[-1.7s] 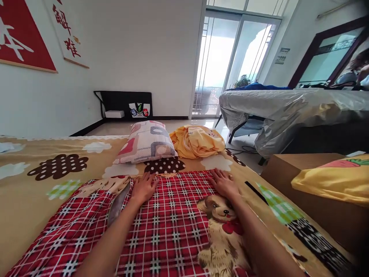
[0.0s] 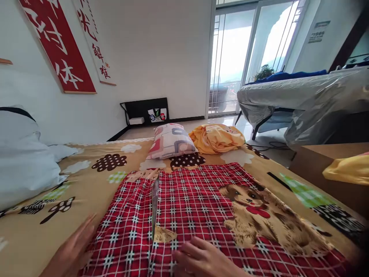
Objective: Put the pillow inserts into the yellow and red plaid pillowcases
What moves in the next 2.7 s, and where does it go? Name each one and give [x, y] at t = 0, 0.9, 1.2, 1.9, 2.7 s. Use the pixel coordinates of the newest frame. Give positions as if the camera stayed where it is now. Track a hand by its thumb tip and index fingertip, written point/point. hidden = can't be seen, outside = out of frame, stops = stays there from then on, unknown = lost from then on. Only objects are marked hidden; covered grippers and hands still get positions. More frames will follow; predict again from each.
left hand: [94, 229]/[98, 216] [98, 215]/[105, 205] [130, 174]/[134, 170] [137, 176]/[140, 172] [151, 179]/[151, 173]
right hand: [159, 275]/[162, 271] [121, 240]/[127, 235] [128, 212]/[133, 194] [148, 176]/[150, 171] [174, 148]/[175, 150]

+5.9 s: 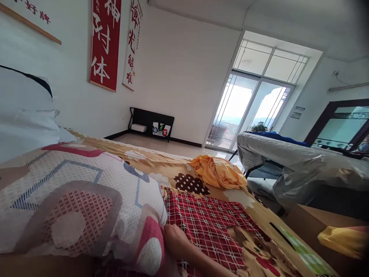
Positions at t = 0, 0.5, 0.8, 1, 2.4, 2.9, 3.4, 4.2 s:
red plaid pillowcase: [208, 231] [208, 231] [208, 231] [208, 231] [208, 231] [206, 232] [207, 231] [212, 242]
patterned pillow insert: hidden [80, 224] [85, 223] [99, 218] [83, 221] [80, 218] [104, 231] [103, 231]

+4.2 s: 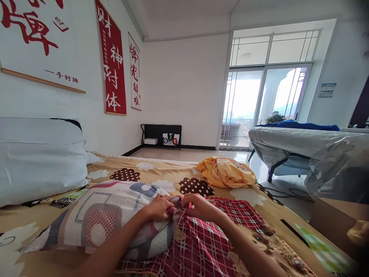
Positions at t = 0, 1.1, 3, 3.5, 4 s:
red plaid pillowcase: [208, 235] [219, 226] [236, 229] [180, 137] [186, 170]
patterned pillow insert: [112, 217] [131, 219] [149, 232] [180, 209] [185, 235]
left hand: [170, 218]/[172, 216] [180, 229]/[191, 212] [122, 218]/[130, 216] [179, 252]/[192, 256] [150, 240]/[159, 229]
right hand: [186, 211]/[183, 213] [184, 207]/[172, 193] [171, 182]/[173, 185] [161, 177]/[153, 178] [180, 190]/[170, 188]

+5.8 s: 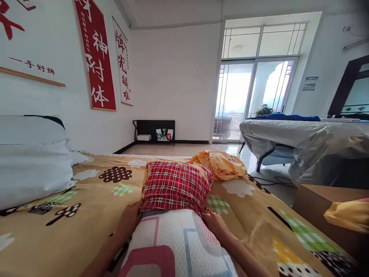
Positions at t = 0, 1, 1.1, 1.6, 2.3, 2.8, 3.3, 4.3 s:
red plaid pillowcase: [176, 186] [171, 188] [170, 186] [162, 179] [164, 181] [163, 179] [170, 171] [170, 176]
patterned pillow insert: [176, 239] [180, 245] [181, 245] [183, 226] [189, 229] [190, 231] [168, 238] [178, 233]
left hand: [141, 206]/[144, 203] [148, 209]/[143, 214] [149, 208]/[144, 212] [145, 213]/[148, 209] [148, 238]/[148, 239] [169, 206]/[176, 198] [169, 172]/[171, 170] [154, 188]/[157, 187]

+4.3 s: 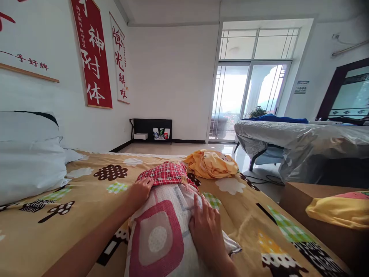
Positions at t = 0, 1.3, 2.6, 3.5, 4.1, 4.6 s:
red plaid pillowcase: [164, 174] [161, 183] hidden [151, 190] [152, 183] [152, 188]
patterned pillow insert: [170, 227] [167, 230] [160, 241] [182, 209] [167, 224] [162, 228]
left hand: [148, 185]/[152, 185] [134, 230]/[138, 230] unknown
right hand: [192, 221]/[192, 198] [196, 237]/[189, 202] [175, 224]/[170, 220] [155, 225]/[154, 224] [186, 225]/[172, 206] [160, 216]/[156, 213]

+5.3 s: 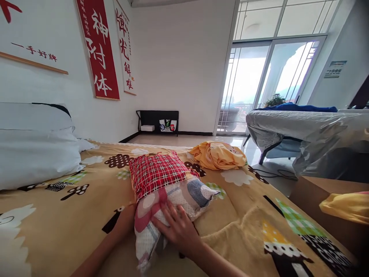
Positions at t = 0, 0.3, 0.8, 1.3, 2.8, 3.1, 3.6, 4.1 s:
red plaid pillowcase: [157, 172] [156, 174] [151, 171] [148, 169] [143, 179] stops
patterned pillow insert: [168, 204] [173, 198] [153, 197] [152, 200] [154, 203] [153, 203] [146, 193] [146, 191]
left hand: [138, 212]/[142, 212] [141, 220]/[143, 227] [112, 206]/[115, 202] [113, 244]/[123, 232] [158, 230]/[165, 225] [116, 227]/[112, 207] [149, 195]/[150, 194] [143, 205]/[150, 203]
right hand: [163, 226]/[154, 218] [157, 201]/[155, 198] [174, 204]/[164, 194] [181, 207]/[185, 213] [184, 266]/[185, 274] [193, 204]/[194, 186] [152, 222]/[151, 189] [147, 202]/[143, 186]

